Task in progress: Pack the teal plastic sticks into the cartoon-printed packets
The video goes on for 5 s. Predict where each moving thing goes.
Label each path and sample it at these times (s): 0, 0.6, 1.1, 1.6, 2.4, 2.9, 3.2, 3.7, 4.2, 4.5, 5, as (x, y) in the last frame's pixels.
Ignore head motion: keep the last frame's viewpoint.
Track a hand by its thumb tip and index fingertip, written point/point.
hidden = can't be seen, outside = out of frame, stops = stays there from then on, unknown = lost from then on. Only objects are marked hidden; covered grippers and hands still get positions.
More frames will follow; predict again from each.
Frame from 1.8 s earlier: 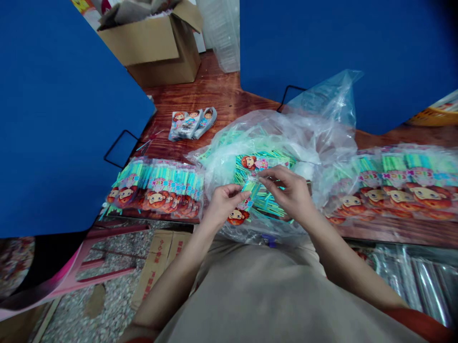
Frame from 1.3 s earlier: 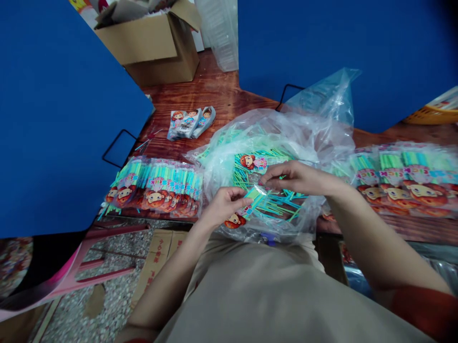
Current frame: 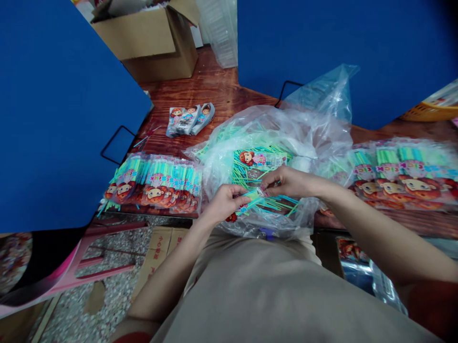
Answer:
cartoon-printed packet: (245, 201) (235, 200) (235, 198) (110, 185) (118, 178) stops
cartoon-printed packet: (263, 159) (263, 159) (263, 159) (263, 159) (256, 159) (259, 156) (257, 157) (245, 182) (210, 188) (223, 189) (236, 198)
cartoon-printed packet: hidden hidden hidden hidden hidden hidden hidden (255, 159) (259, 125) (263, 125) (263, 125)
left hand: (253, 200)/(251, 201) (244, 192)/(237, 191) (249, 195)/(244, 192) (153, 180)/(142, 170) (150, 176)/(154, 171) (190, 174)/(196, 168) (241, 174)/(242, 160) (240, 170)/(238, 181) (216, 183)/(208, 182) (228, 183)/(222, 182) (240, 196)/(236, 194)
right hand: (263, 196)/(263, 198) (302, 146)/(299, 148) (247, 182)/(250, 188) (244, 184)/(244, 182) (263, 161)/(267, 151) (271, 149)/(271, 153) (263, 153)/(265, 157) (260, 157)/(266, 164) (280, 108)/(279, 108) (266, 133)/(265, 124) (249, 186)/(249, 178)

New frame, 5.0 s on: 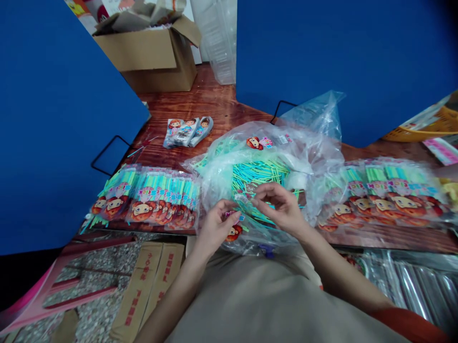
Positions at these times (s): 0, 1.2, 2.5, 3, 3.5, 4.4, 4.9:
cartoon-printed packet: (238, 215) (225, 223) (239, 218) (242, 213) (242, 213) (241, 212) (245, 216)
bunch of teal sticks: hidden hidden (261, 171) (252, 182) (247, 190) (247, 193) (248, 203)
left hand: (243, 212)/(238, 210) (227, 201)/(225, 207) (243, 196)/(242, 195) (248, 195)/(244, 192) (249, 196)/(244, 194) (249, 196)/(243, 194) (252, 198)/(248, 195)
right hand: (252, 203)/(251, 194) (268, 175)/(268, 174) (255, 171)/(250, 173) (257, 167)/(248, 175) (250, 172)/(243, 179) (257, 187)/(248, 172) (253, 194)/(249, 190)

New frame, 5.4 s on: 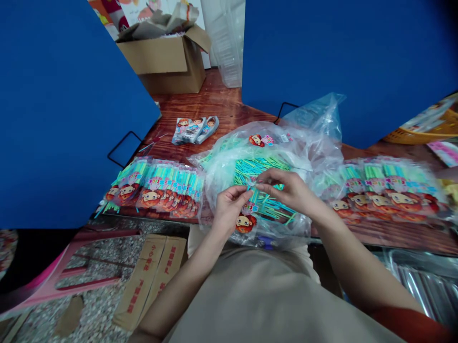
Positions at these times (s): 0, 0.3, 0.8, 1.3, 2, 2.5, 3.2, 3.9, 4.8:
cartoon-printed packet: (248, 209) (256, 210) (260, 224) (262, 241) (270, 257) (267, 255) (260, 226) (246, 197) (243, 189)
bunch of teal sticks: (250, 198) (259, 199) (263, 213) (265, 229) (273, 245) (270, 242) (262, 214) (247, 189) (242, 180)
left hand: (256, 191)/(249, 191) (269, 209)/(259, 205) (275, 224)/(262, 222) (276, 238)/(263, 236) (281, 254)/(269, 254) (279, 252)/(268, 248) (273, 222)/(262, 221) (255, 196)/(247, 201) (247, 187)/(242, 189)
right hand: (257, 188)/(256, 187) (265, 192)/(266, 192) (270, 208)/(268, 206) (271, 220)/(269, 211) (276, 239)/(273, 228) (275, 237)/(271, 229) (269, 211)/(271, 209) (248, 190)/(251, 168) (245, 184)/(250, 166)

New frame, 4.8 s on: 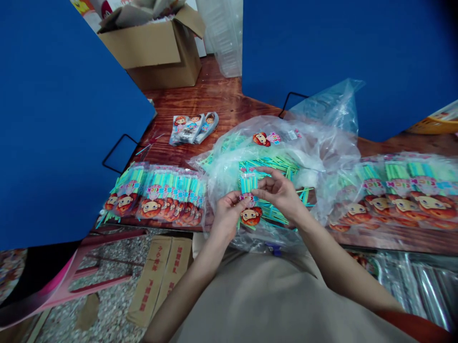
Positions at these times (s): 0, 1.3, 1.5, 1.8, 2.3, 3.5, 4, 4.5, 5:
right hand: (253, 193)/(256, 170) (264, 176)/(268, 163) (260, 187)/(264, 164) (256, 194)/(260, 166) (257, 188)/(263, 165) (255, 191)/(258, 167) (255, 189)/(258, 167) stops

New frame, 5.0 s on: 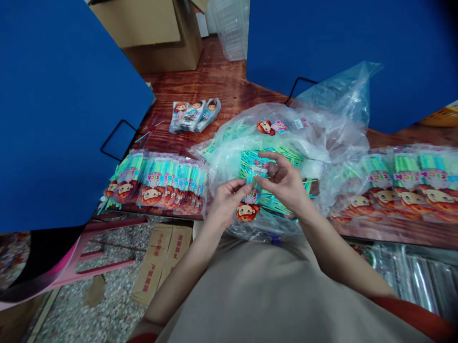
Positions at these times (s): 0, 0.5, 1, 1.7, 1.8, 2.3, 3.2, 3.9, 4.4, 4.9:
cartoon-printed packet: (250, 192) (251, 193) (252, 194) (180, 180) (149, 175) (123, 178) (134, 180) stops
cartoon-printed packet: (280, 126) (280, 126) (280, 126) (280, 126) (280, 126) (280, 126) (284, 124) (267, 221) (264, 255) (267, 263)
bunch of teal sticks: (252, 183) (252, 184) (253, 187) (181, 171) (149, 168) hidden hidden hidden hidden hidden
left hand: (257, 185)/(254, 187) (257, 185)/(255, 187) (258, 186)/(254, 188) (175, 169)/(179, 175) (141, 163)/(147, 169) (130, 172)/(128, 163) (156, 168)/(155, 165) (267, 222)/(261, 221) (265, 240)/(264, 244) (268, 248)/(267, 252)
right hand: (254, 178)/(258, 158) (255, 177)/(260, 158) (255, 175)/(260, 158) (256, 178)/(257, 166) (254, 180)/(255, 170) (260, 167)/(260, 163) (290, 121)/(301, 99) (278, 209)/(278, 184) (276, 246)/(270, 228) (277, 249)/(278, 248)

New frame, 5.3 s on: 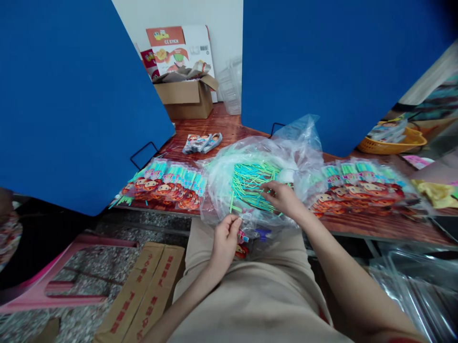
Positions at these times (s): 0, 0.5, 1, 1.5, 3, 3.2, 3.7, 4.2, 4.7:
cartoon-printed packet: (242, 242) (239, 241) (235, 239) (226, 220) (226, 189) (228, 189) (231, 190) (235, 192) (236, 190)
bunch of teal sticks: hidden hidden hidden hidden hidden (256, 166) (255, 168) (257, 152) (257, 155)
left hand: (241, 218)/(241, 226) (240, 221)/(243, 228) (236, 221)/(240, 228) (228, 208)/(232, 214) (227, 181)/(229, 189) (229, 181)/(231, 189) (235, 183)/(237, 188) (239, 182)/(241, 186) (241, 179)/(242, 184)
right hand: (262, 193)/(259, 190) (252, 193)/(255, 195) (240, 181)/(246, 178) (251, 186)/(251, 184) unknown

